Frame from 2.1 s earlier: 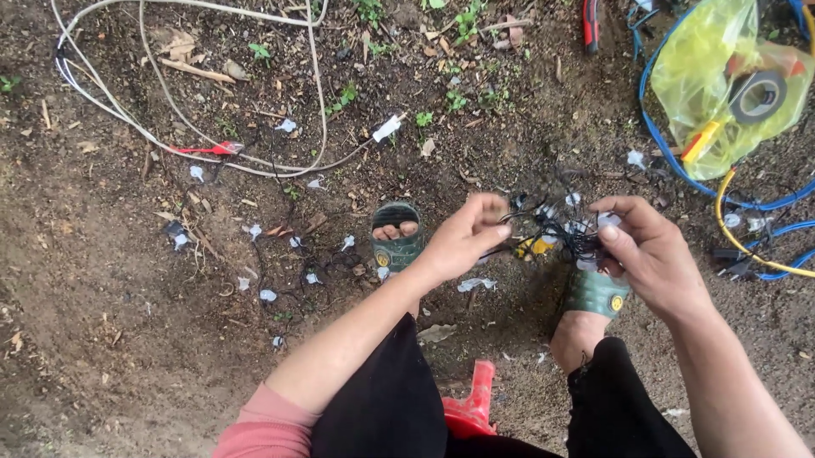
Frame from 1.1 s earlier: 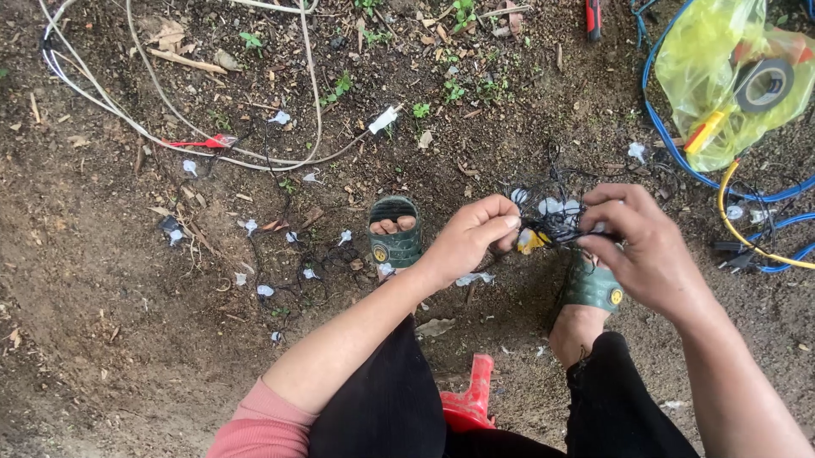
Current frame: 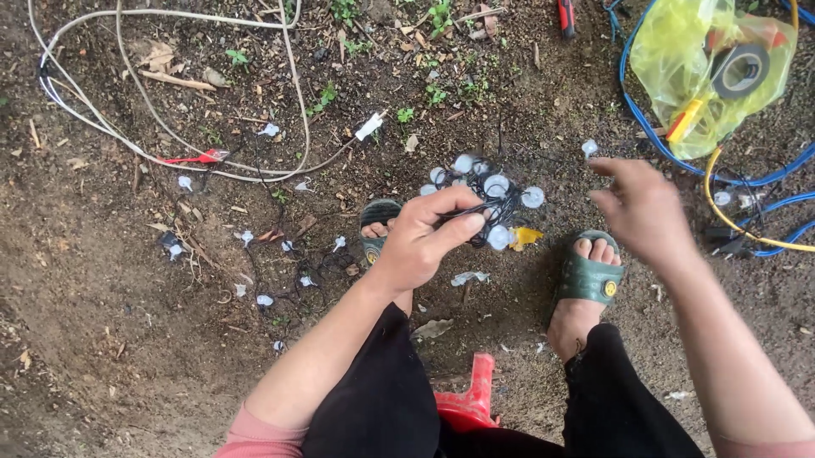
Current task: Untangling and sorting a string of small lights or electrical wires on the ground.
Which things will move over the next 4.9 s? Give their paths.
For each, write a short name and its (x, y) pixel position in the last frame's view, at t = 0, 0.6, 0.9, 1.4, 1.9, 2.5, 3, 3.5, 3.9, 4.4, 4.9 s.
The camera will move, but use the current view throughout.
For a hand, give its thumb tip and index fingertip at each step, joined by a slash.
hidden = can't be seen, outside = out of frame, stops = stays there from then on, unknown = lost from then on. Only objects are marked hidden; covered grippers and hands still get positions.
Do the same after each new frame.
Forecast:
black string of lights with white bulbs: (481, 204) (474, 195) (515, 177) (529, 156) (525, 157) (513, 143) (503, 156) (509, 156) stops
left hand: (483, 217)/(486, 227) (408, 223)/(418, 214) (392, 169)/(395, 163) (585, 228)/(601, 189) (563, 221)/(585, 216) (588, 222)/(622, 188) (555, 233)/(584, 218) (481, 156)/(488, 132) (517, 228)/(513, 218) (476, 156)/(491, 164) (460, 145)/(469, 143)
right hand: (597, 191)/(597, 161) (608, 192)/(605, 172) (741, 185)/(762, 162) (652, 229)/(671, 202) (611, 260)/(616, 229) (629, 250)/(615, 219) (580, 252)/(587, 214) (598, 244)/(589, 241) (615, 237)/(607, 235) (613, 235)/(600, 225) (602, 218)/(603, 205)

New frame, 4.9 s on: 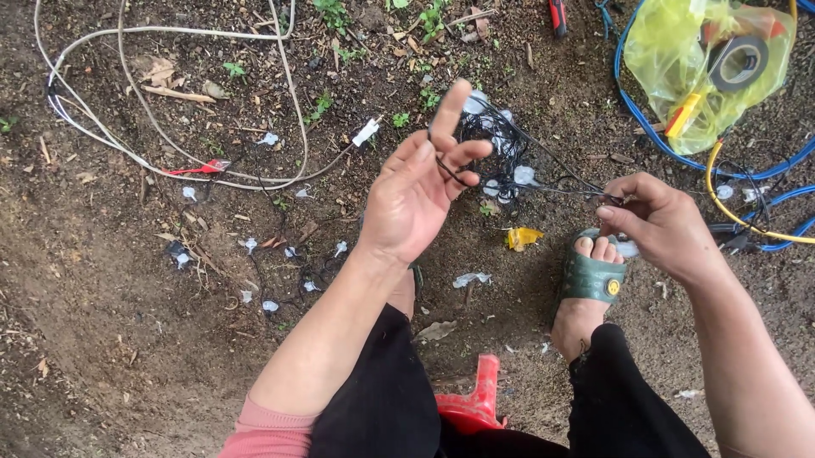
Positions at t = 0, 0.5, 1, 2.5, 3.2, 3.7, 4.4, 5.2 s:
black string of lights with white bulbs: (502, 155) (498, 146) (489, 152) (486, 147) (493, 154) (498, 159) (473, 147) (479, 151)
left hand: (448, 150)/(456, 148) (466, 182)/(476, 190) (452, 268)/(514, 193) (410, 125)/(428, 136) (530, 213)/(550, 148) (496, 184)/(503, 189) (402, 162)/(419, 144) (504, 239)/(532, 206)
right hand: (600, 217)/(601, 203) (584, 218)/(575, 182) (534, 218)/(529, 208) (569, 237)/(579, 232) (562, 235)/(559, 240) (554, 241)/(558, 239) (579, 232)/(573, 218) (550, 165)/(549, 191)

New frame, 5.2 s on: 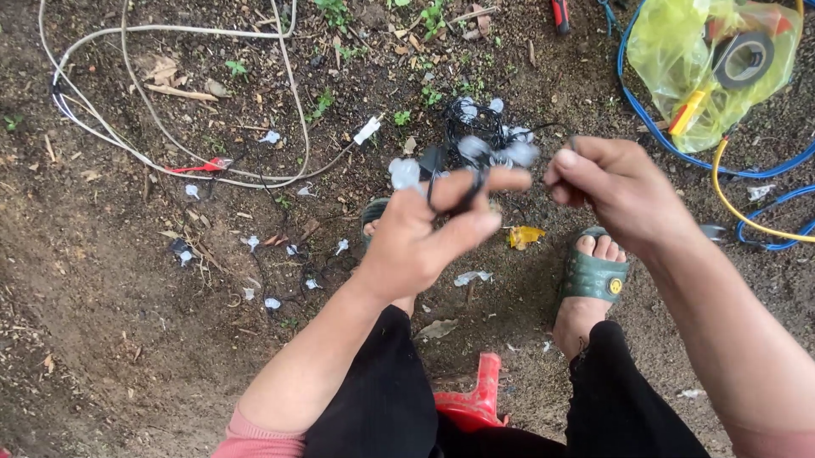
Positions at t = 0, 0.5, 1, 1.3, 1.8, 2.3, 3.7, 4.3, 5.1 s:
black string of lights with white bulbs: (481, 146) (488, 155) (491, 164) (491, 161) (499, 149) (521, 148) (557, 159) (519, 152) (503, 151)
left hand: (507, 234)/(534, 202) (519, 228)/(514, 245) (503, 250)/(522, 266) (495, 240)/(515, 261) (543, 218)/(580, 232) (554, 225)/(594, 188) (588, 220)/(570, 217) (544, 195)/(583, 162) (536, 204)/(542, 207)
right hand: (554, 162)/(552, 187) (600, 159)/(583, 151) (540, 168)/(531, 155) (537, 161)/(528, 155) (526, 220)/(546, 180) (626, 191)/(623, 179) (783, 181)/(744, 194) (643, 209)/(643, 229) (572, 207)/(566, 204)

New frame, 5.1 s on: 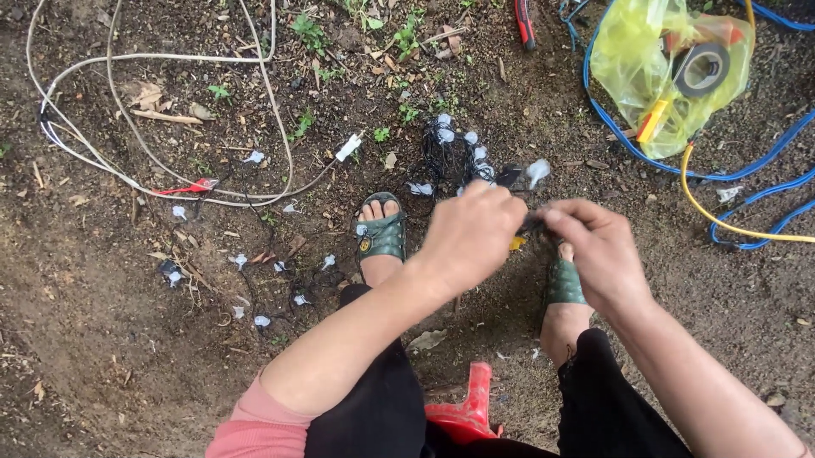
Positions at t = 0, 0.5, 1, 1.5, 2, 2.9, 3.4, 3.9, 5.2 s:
black string of lights with white bulbs: (474, 165) (482, 179) (488, 178) (472, 158) (475, 159) (482, 165) (494, 163) (494, 155) (468, 145)
left hand: (506, 215)/(514, 218) (451, 200)/(470, 199) (468, 231)/(495, 254) (418, 200)/(440, 201) (532, 289)/(554, 255) (560, 319)/(605, 252) (553, 216)/(564, 182) (507, 203)/(541, 161) (336, 178)/(371, 164)
right hand: (542, 216)/(537, 213) (576, 187)/(571, 191) (542, 203)/(539, 198) (584, 176)/(580, 173) (550, 292)/(527, 265) (607, 286)/(588, 267) (799, 355)/(761, 364) (734, 283)/(716, 268) (650, 171)/(636, 179)

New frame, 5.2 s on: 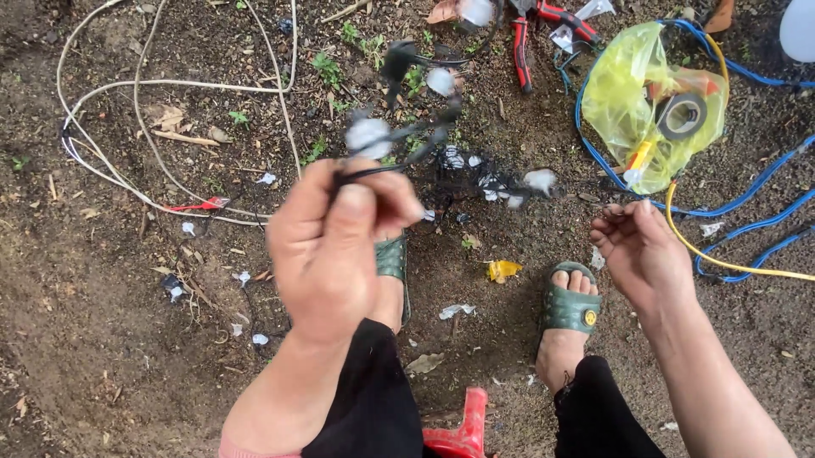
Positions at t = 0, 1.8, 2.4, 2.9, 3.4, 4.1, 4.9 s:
black string of lights with white bulbs: (478, 172) (489, 189) (496, 185) (475, 180) (476, 191) (476, 193) (520, 222)
left hand: (370, 195)/(398, 185) outside (7, 404)/outside (409, 236)/(449, 242) (449, 396)/(446, 424) outside/(33, 267) (496, 192)/(508, 196)
right hand: (642, 203)/(629, 210) (698, 247)/(692, 245) (459, 324)/(453, 308) (499, 358)/(501, 357) (604, 409)/(554, 366) (584, 302)/(578, 288) (657, 262)/(644, 267)

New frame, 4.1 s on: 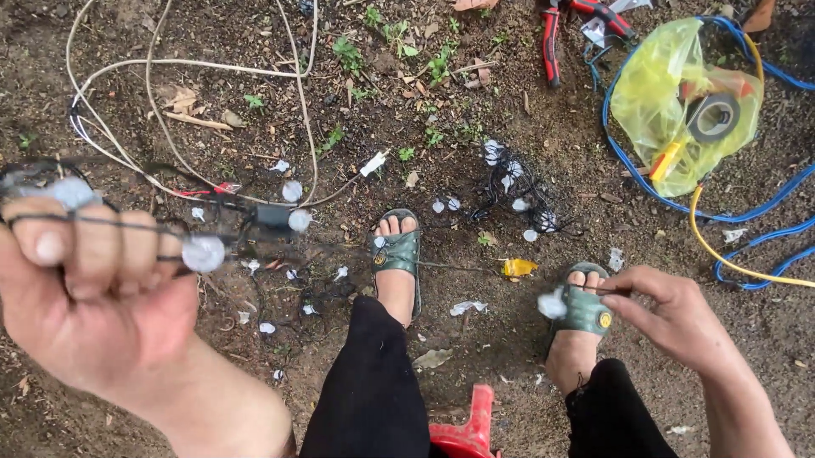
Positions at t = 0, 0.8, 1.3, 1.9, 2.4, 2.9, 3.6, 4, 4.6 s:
black string of lights with white bulbs: (509, 193) (547, 224) (540, 237) (500, 167) (513, 166) (485, 175) (496, 174) (486, 167) (473, 158)
left hand: outside/(62, 257) (522, 192)/(533, 196) (540, 244)/(554, 241) (453, 167)/(456, 158) (496, 202)/(505, 189) (431, 153)/(434, 148) (518, 212)/(528, 213) (449, 169)/(460, 159) (389, 152)/(398, 144)
right hand: (603, 307)/(598, 293) (692, 272)/(678, 277) (809, 225)/(782, 224) (759, 231)/(746, 222) (601, 214)/(606, 187) (578, 229)/(569, 242) (577, 245)/(566, 239) (602, 236)/(592, 236) (715, 247)/(722, 271)

